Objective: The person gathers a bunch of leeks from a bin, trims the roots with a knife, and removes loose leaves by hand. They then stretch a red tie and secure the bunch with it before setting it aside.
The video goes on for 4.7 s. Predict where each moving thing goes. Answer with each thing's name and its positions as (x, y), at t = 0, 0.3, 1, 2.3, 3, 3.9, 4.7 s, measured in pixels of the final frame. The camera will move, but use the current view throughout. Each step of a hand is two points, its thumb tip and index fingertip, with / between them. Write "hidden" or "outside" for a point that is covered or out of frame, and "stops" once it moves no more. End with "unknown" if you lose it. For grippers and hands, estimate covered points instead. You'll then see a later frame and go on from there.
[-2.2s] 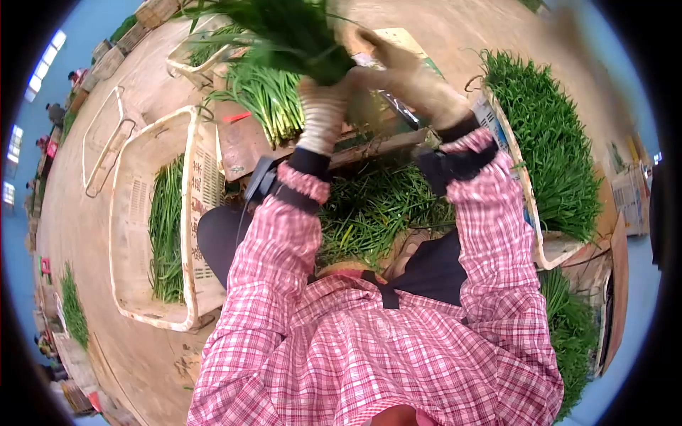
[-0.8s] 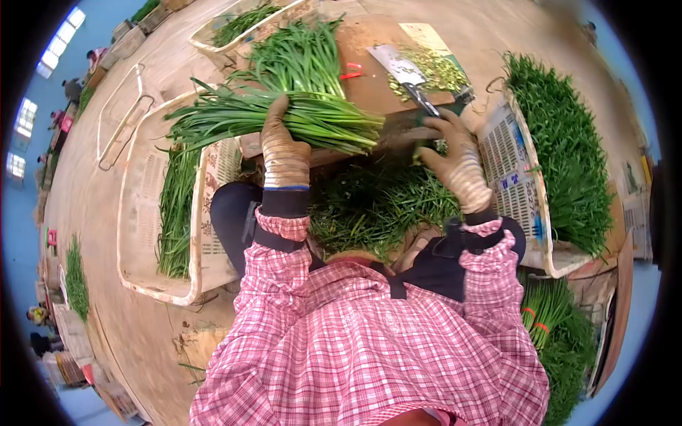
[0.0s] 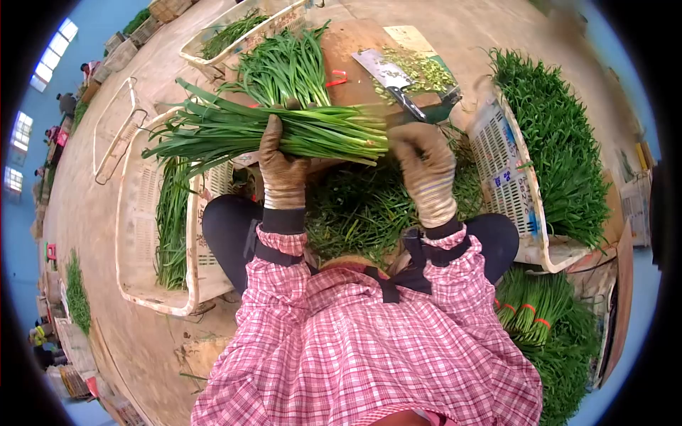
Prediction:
handful of green leeks: (275, 131) (272, 132) (281, 136) (276, 137) (278, 131) (404, 121) (398, 120)
left hand: (270, 117)/(280, 103) (283, 119)/(292, 107) (276, 124)/(290, 109) (264, 123)/(281, 108) (336, 137)/(326, 118) (426, 152)/(435, 148) (423, 152)/(426, 141)
right hand: (386, 147)/(395, 128) (387, 152)/(389, 143) (409, 147)/(405, 137) (400, 152)/(397, 146) (365, 178)/(382, 109) (423, 179)/(413, 186) (462, 169)/(453, 166)

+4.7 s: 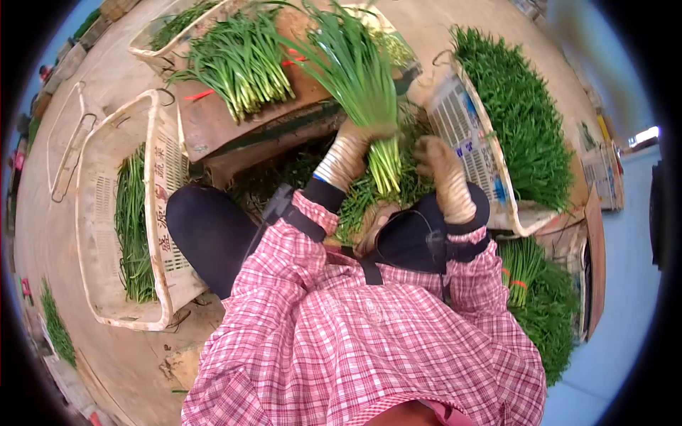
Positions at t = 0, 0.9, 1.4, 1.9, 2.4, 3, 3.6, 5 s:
handful of green leeks: (364, 94) (366, 19) (267, 50) (227, 68) (235, 86) (176, 154) (248, 54) (258, 58)
left hand: (393, 125)/(394, 115) (344, 53)/(349, 47) (301, 42)/(312, 32) (272, 59)/(285, 54) (253, 62)/(260, 60) (218, 137)/(218, 129) (221, 46)/(210, 53) (256, 52)/(217, 38)
right hand: (433, 141)/(421, 138) (339, 59)/(328, 47) (354, 72)/(359, 45) (380, 94)/(381, 76) (370, 103)/(367, 96) (269, 193)/(251, 120) (243, 87)/(237, 84) (231, 17)/(229, 17)

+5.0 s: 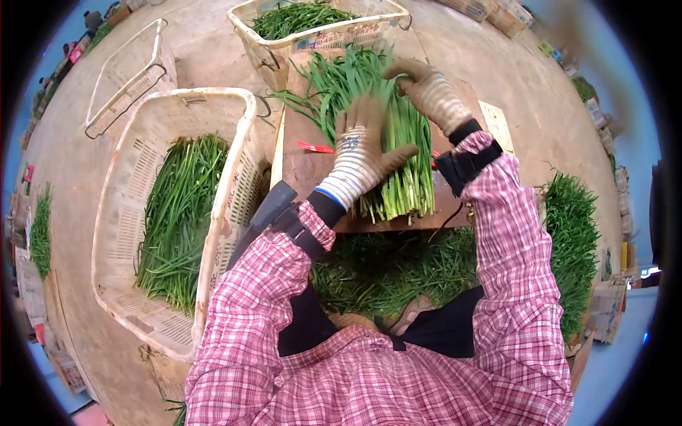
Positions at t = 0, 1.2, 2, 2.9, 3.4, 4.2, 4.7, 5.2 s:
left hand: (413, 148)/(373, 95) (408, 144)/(369, 101) (408, 148)/(402, 122) (401, 139)/(406, 121) (401, 139)/(406, 119) unknown
right hand: (398, 77)/(393, 73) (385, 90)/(385, 84) (441, 130)/(437, 112) (425, 192)/(432, 172) (407, 188)/(414, 174) (409, 185)/(409, 181) (403, 194)/(406, 184) (398, 184)/(402, 174)

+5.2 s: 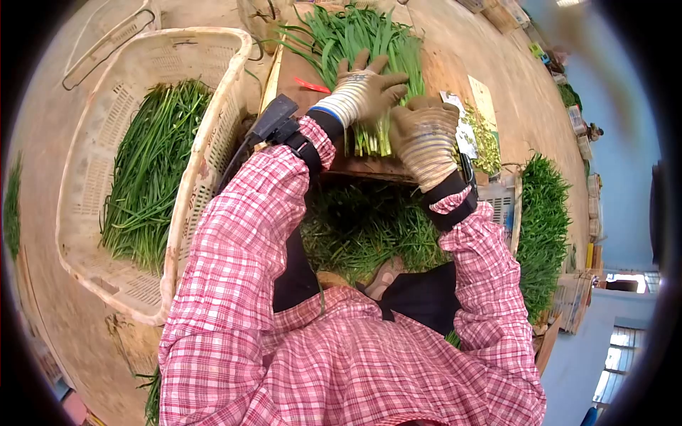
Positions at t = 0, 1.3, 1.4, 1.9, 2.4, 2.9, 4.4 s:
handful of green leeks: (384, 75) (384, 75) (384, 75) (384, 75) (384, 75) (384, 75) (421, 80)
large bunch of green leeks: (371, 70) (371, 70) (371, 70) (371, 70) (371, 70) (371, 70) (409, 76)
red tie: (312, 86) (312, 86) (312, 86) (318, 89) (320, 90) (329, 87) hidden
left hand: (405, 89)/(404, 71) (405, 86)/(402, 61) (394, 71)/(391, 48) (307, 84)/(301, 77) (306, 80)/(299, 78) (328, 78)/(326, 76) (428, 98)/(425, 97)
right hand: (398, 124)/(403, 114) (425, 152)/(430, 142) (440, 140)/(444, 133) (437, 111)/(437, 109) (439, 104)/(437, 103) (439, 102)/(437, 101) (437, 112)/(436, 108)

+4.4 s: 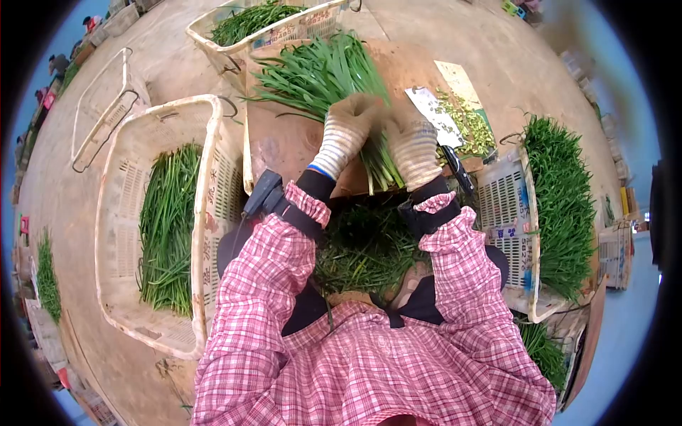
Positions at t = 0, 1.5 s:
right hand: (387, 118)/(387, 114) (395, 108)/(402, 111)

